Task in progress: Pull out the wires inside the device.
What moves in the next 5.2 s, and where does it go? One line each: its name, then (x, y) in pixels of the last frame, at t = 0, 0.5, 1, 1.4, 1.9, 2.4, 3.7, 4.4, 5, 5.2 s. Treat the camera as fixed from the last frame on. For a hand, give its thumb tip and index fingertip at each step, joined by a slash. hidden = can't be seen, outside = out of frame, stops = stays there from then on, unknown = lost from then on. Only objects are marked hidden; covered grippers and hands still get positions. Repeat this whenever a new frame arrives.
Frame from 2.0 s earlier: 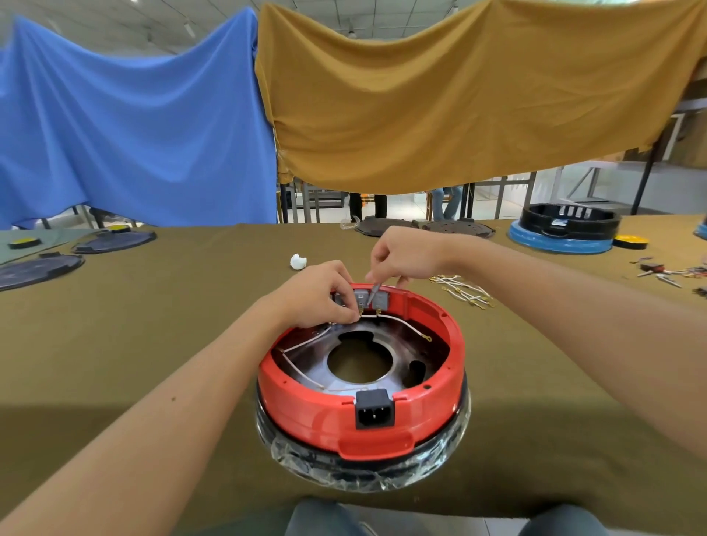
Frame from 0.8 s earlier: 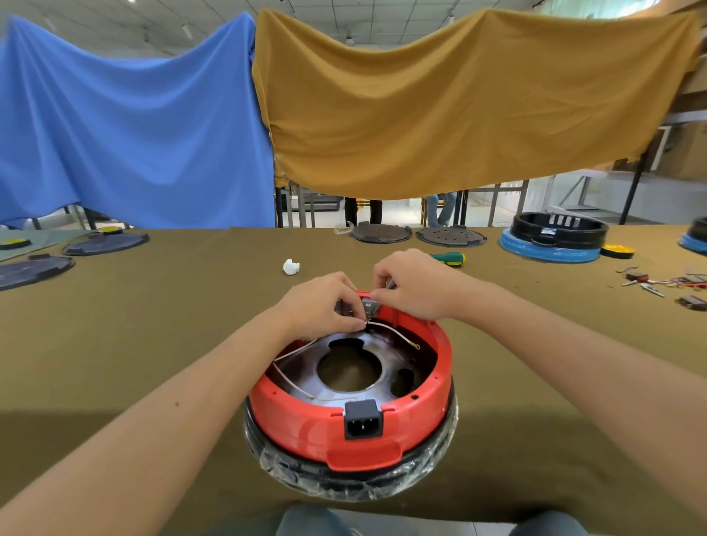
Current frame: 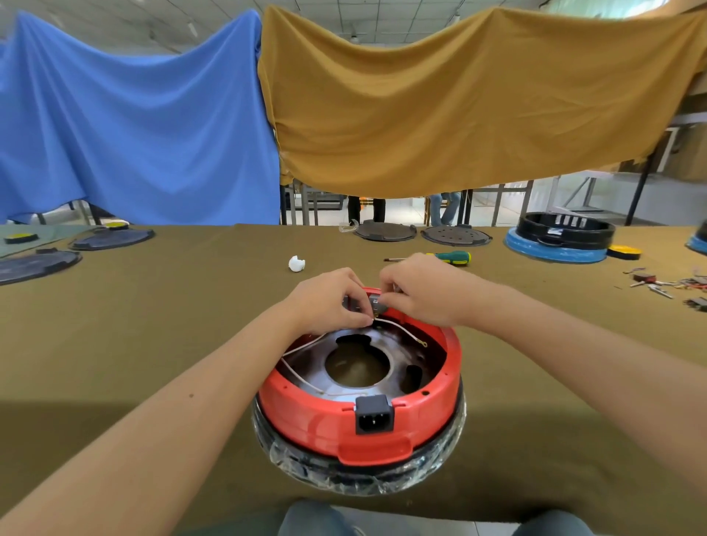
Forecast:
white wire harness with brass terminals: (368, 319) (366, 320) (366, 321) (367, 321) (367, 321) (367, 321) (367, 321) (368, 321) (366, 321) (354, 323)
grey metal tweezers: (403, 286) (407, 290) (404, 294) (381, 298) (396, 285) (386, 293) (384, 296) (387, 296) (387, 292) (385, 287)
left hand: (373, 320)/(374, 320) (374, 319)/(375, 320) (372, 319)/(374, 319) (372, 321)/(374, 320) (372, 320)/(374, 319) (372, 321)/(375, 319) (373, 320)/(374, 319) (372, 321)/(374, 321) (366, 322)/(372, 315) (350, 320)/(357, 280)
right hand: (376, 293)/(389, 300) (383, 292)/(392, 298) (379, 295)/(388, 304) (376, 286)/(391, 292) (374, 277)/(389, 291) (384, 254)/(387, 289) (378, 246)/(388, 285) (387, 250)/(389, 286) (382, 248)/(394, 286) (376, 248)/(397, 283)

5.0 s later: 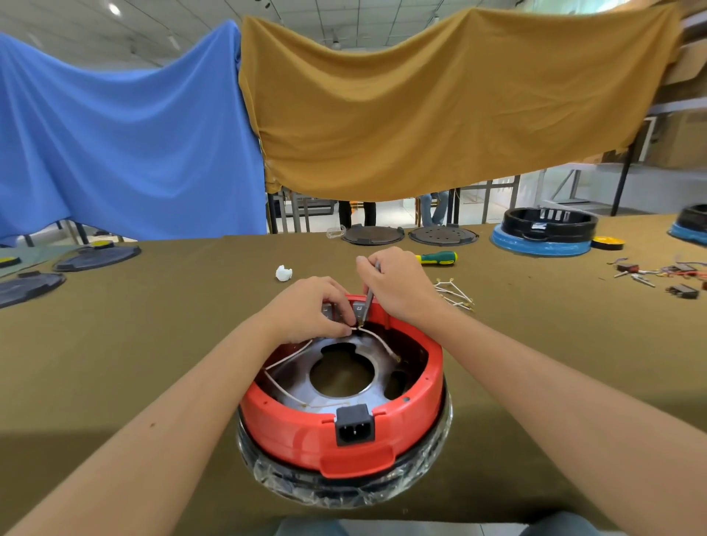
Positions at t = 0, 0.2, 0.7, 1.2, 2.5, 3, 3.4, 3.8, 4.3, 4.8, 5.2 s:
round red appliance casing: (344, 399) (341, 402) (333, 416) stops
white wire harness with brass terminals: (348, 329) (335, 332) (335, 332) (332, 338) stops
grey metal tweezers: (369, 298) (366, 294) (363, 293) (356, 307) (357, 302) (356, 303) (357, 302) (355, 305) (358, 301) (356, 302) (369, 268)
left hand: (351, 330)/(356, 323) (335, 329)/(340, 289) (333, 337)/(339, 318) (337, 339)/(342, 335) stops
right hand: (363, 255)/(376, 292) (355, 255)/(377, 289) (351, 261)/(367, 291) (337, 271)/(362, 296) (350, 262)/(367, 293) (345, 259)/(365, 290) (349, 263)/(363, 295) (337, 262)/(362, 294) (347, 263)/(361, 294) (341, 267)/(366, 294) (340, 247)/(368, 274)

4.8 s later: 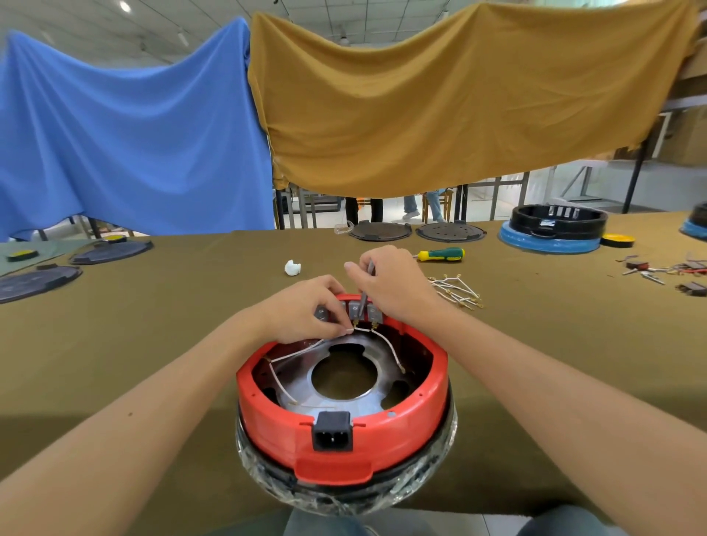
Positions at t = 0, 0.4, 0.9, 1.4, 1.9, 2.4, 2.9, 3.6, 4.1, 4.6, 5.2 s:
round red appliance casing: (345, 403) (345, 403) (345, 403) (345, 403) (345, 403) (347, 403) (350, 375) (346, 364) (369, 347) (363, 344) (346, 361)
white wire harness with brass terminals: (344, 330) (338, 328) (337, 329) (335, 334) (332, 335) (312, 321) (403, 290) stops
grey metal tweezers: (365, 295) (378, 261) (371, 289) (365, 314) (364, 312) (367, 310) (380, 285) (406, 274) (417, 267) (417, 254) (416, 239)
left hand: (346, 332)/(352, 332) (345, 329)/(351, 330) (343, 330)/(348, 329) (346, 330)/(350, 329) (341, 331)/(348, 330) (296, 316)/(306, 298) (309, 295)/(332, 281) (281, 299)/(304, 290) (305, 297)/(302, 303) (317, 262)/(316, 260) (316, 288)/(327, 269)
right hand: (350, 260)/(375, 287) (350, 241)/(377, 267) (353, 319)/(367, 317) (364, 319)/(375, 331) (356, 331)/(367, 335) (353, 329)/(367, 331) (368, 297)/(371, 294) (388, 289)/(398, 289) (402, 279)/(398, 277) (404, 273)/(432, 281) (409, 242)/(391, 248)

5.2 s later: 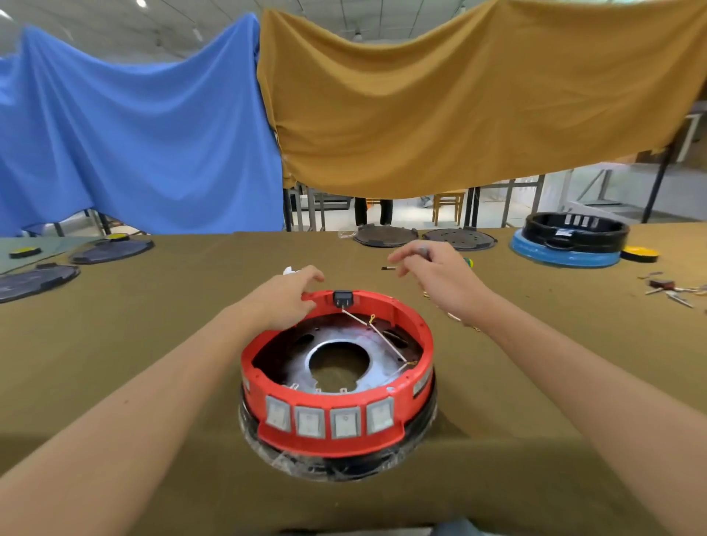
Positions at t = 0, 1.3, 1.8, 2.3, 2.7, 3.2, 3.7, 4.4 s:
white wire harness with brass terminals: (400, 356) (373, 369) (371, 370) (374, 370) (371, 370) (373, 375) (374, 372) (377, 371)
grey metal tweezers: (418, 254) (358, 281) (363, 280) (360, 283) (368, 282) (364, 283) stops
left hand: (309, 303)/(322, 282) (354, 316)/(342, 311) (356, 313)/(340, 309) (357, 316)/(343, 312) (357, 316)/(342, 315) (357, 316)/(341, 313) (358, 317)/(342, 316) (356, 317)/(349, 308)
right hand: (410, 257)/(390, 263) (330, 265)/(362, 287) (337, 261)/(361, 285) (333, 268)/(361, 290) (349, 255)/(363, 283) (341, 261)/(361, 288) (338, 265)/(360, 291) (332, 277)/(357, 295)

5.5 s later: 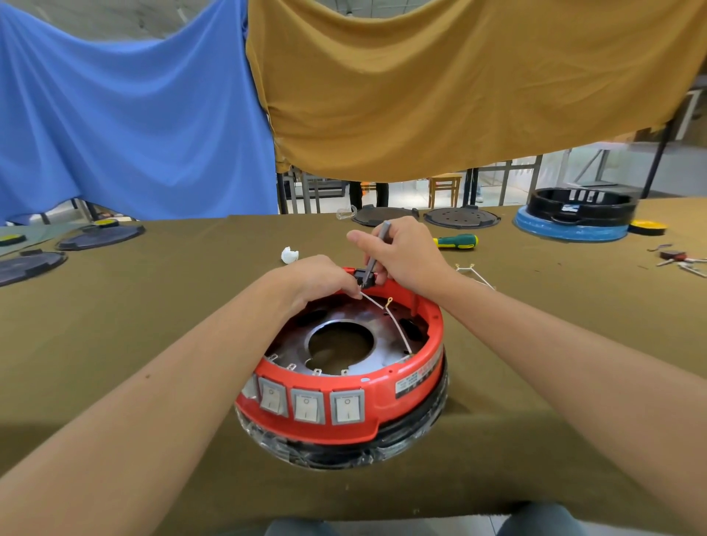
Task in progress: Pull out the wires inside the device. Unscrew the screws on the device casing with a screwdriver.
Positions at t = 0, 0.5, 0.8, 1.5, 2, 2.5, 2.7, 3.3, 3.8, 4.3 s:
white wire harness with brass terminals: (402, 336) (402, 337) (399, 339) (360, 317) (357, 306) (361, 291) (373, 271) (353, 143) (387, 163) (411, 176)
grey metal tweezers: (374, 254) (374, 256) (377, 252) (407, 225) (400, 243) (434, 220) (429, 220) (419, 234) (461, 201) (465, 208)
left hand: (364, 294)/(348, 294) (363, 297)/(349, 296) (364, 294)/(348, 297) (292, 219)/(298, 216) (277, 231)/(285, 229) (344, 299)/(360, 285) (358, 284)/(374, 289) (319, 209)/(328, 199) (354, 204)/(370, 199) (402, 209)/(406, 211)
right hand: (351, 232)/(370, 261) (352, 231)/(369, 262) (361, 216)/(369, 254) (403, 192)/(379, 230) (368, 259)/(369, 242) (403, 228)/(402, 213) (403, 226)/(401, 213) (423, 217)/(409, 216) (436, 188)/(444, 183) (453, 211)/(446, 229)

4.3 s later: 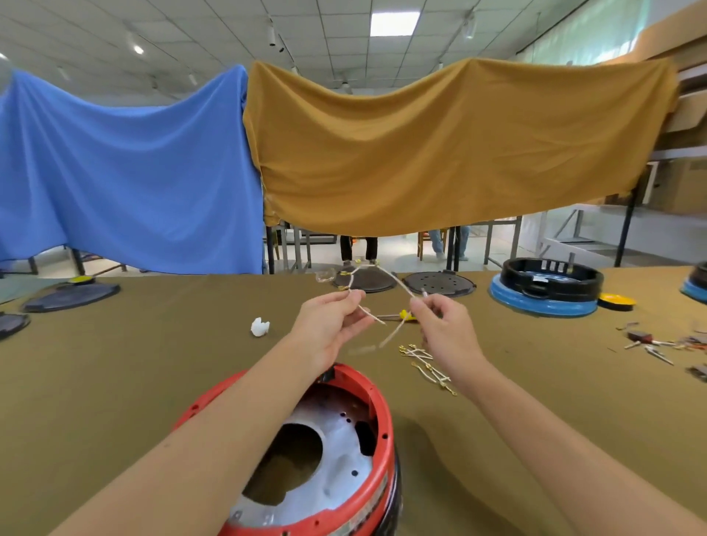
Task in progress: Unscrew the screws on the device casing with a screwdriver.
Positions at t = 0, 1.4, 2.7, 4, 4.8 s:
round red appliance casing: (287, 464) (301, 445) (310, 447) (287, 476) (281, 483)
white wire harness with brass terminals: (372, 265) (394, 375) (394, 375) (394, 375) hidden
grey metal tweezers: (426, 297) (395, 354) hidden (366, 329) (343, 348)
left hand: (363, 298)/(368, 299) (228, 372)/(238, 383) (283, 348)/(275, 356) (317, 370)/(323, 358) (318, 375)/(322, 361)
right hand: (414, 299)/(408, 316) (389, 354)/(380, 345) (303, 349)/(321, 354) (371, 331)/(369, 334) (337, 342)/(333, 324)

